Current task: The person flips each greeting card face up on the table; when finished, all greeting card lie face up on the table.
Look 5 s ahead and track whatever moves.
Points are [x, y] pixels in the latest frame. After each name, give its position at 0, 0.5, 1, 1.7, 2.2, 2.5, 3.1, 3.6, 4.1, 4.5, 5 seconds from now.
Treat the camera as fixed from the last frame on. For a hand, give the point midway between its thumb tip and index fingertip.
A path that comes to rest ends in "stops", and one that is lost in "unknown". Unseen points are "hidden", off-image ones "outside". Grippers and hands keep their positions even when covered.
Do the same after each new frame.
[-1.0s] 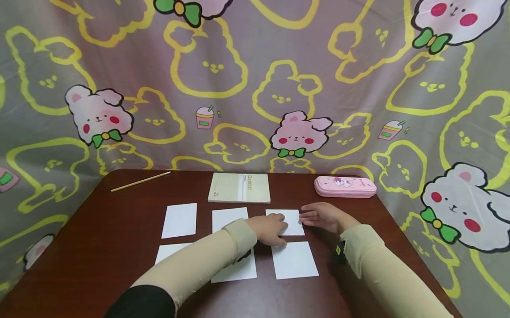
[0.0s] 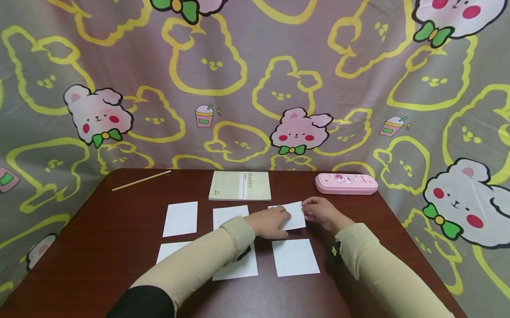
white card with four red calligraphy characters: [288, 216] [292, 204] [287, 201] [288, 206] [292, 214] stops
left hand: [288, 227] [281, 211] [275, 197] [271, 201] [281, 219] [282, 231] [283, 230] [290, 268] [288, 273] [289, 272] [293, 268]
right hand: [300, 208] [307, 196] [304, 202] [305, 212] [310, 220] [315, 221] [314, 227] [313, 238] stops

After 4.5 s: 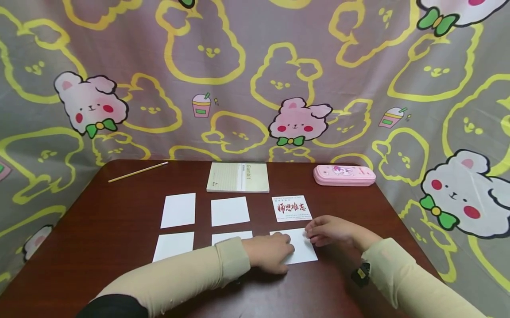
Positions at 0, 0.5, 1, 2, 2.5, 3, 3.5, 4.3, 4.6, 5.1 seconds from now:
white card with six red calligraphy characters: [293, 246] [295, 244] [293, 234] [286, 201] [286, 206] [290, 213] [297, 227] [303, 236] [304, 236] [301, 241]
left hand: [287, 264] [291, 259] [289, 245] [281, 209] [272, 206] [271, 207] [281, 226] [288, 237] [291, 238] [270, 211]
right hand: [307, 235] [308, 233] [305, 222] [307, 201] [304, 207] [306, 214] [312, 226] [319, 236] [320, 236] [309, 219]

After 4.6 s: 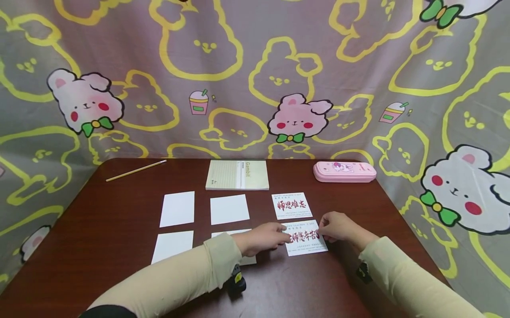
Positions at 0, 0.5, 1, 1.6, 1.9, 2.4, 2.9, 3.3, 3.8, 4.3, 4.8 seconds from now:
white card with six red calligraphy characters: [304, 238] [290, 238] stops
white card with plum blossoms: [229, 209] [229, 209] [229, 209] [233, 209] [231, 209] [230, 207] [226, 204] [229, 195] [234, 194] [241, 204] [241, 206]
left hand: [290, 236] [270, 209] [233, 197] [222, 213] [220, 218] [221, 218] [220, 212] [218, 196] [215, 194] [222, 202] [225, 208]
right hand: [320, 234] [309, 217] [267, 196] [247, 199] [245, 201] [244, 197] [237, 197] [245, 191] [252, 193] [257, 203] [257, 204]

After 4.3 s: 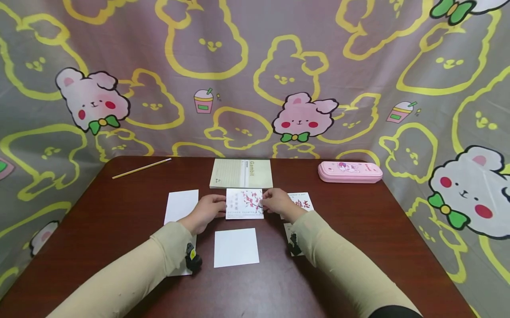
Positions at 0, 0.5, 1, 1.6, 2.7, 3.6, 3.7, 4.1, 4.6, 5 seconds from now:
white card with pink carnations: [236, 247] [236, 247] [236, 247] [236, 247] [238, 245] [238, 226] [237, 221] [239, 217] [236, 204] [245, 220]
left hand: [226, 201] [229, 207] [233, 215] [229, 211] [236, 254] [233, 233] [229, 227] [219, 215] [233, 218] [238, 231]
right hand: [261, 202] [261, 204] [264, 204] [262, 213] [259, 232] [252, 221] [254, 216] [259, 213] [255, 216] [254, 195]

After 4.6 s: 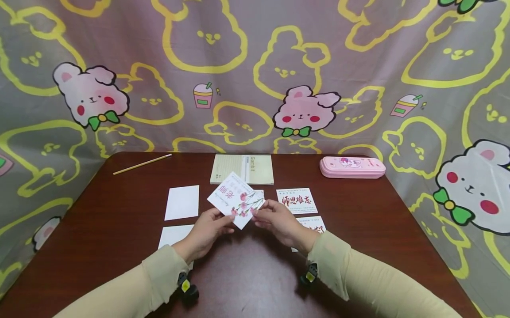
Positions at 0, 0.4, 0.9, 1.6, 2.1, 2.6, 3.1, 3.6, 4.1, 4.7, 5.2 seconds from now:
white card with pink carnations: [236, 201] [245, 217] [244, 230] [249, 231] [243, 238] [250, 237] [249, 236] [241, 239] stops
left hand: [233, 214] [238, 227] [232, 227] [230, 220] [231, 225] [234, 246] [233, 246] [203, 212] [175, 194] [179, 205] [179, 205]
right hand: [256, 213] [254, 192] [255, 209] [268, 222] [261, 228] [269, 227] [269, 223] [252, 206] [211, 187] [196, 194] [194, 192]

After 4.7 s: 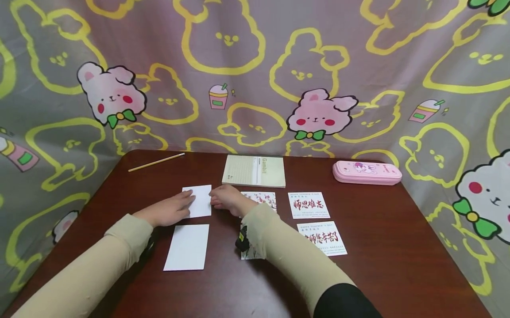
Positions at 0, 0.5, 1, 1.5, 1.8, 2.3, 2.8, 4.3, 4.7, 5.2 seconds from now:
white card with sunflowers: [196, 201] [197, 201] [197, 198] [195, 189] [197, 182] [205, 177] [206, 167] [215, 192] [214, 196] [211, 199]
left hand: [192, 204] [192, 205] [194, 207] [189, 195] [185, 185] [194, 179] [201, 186] [195, 188] [195, 192] [194, 195]
right hand: [208, 194] [206, 192] [210, 187] [207, 180] [211, 177] [222, 178] [221, 178] [232, 188] [226, 192] [224, 194]

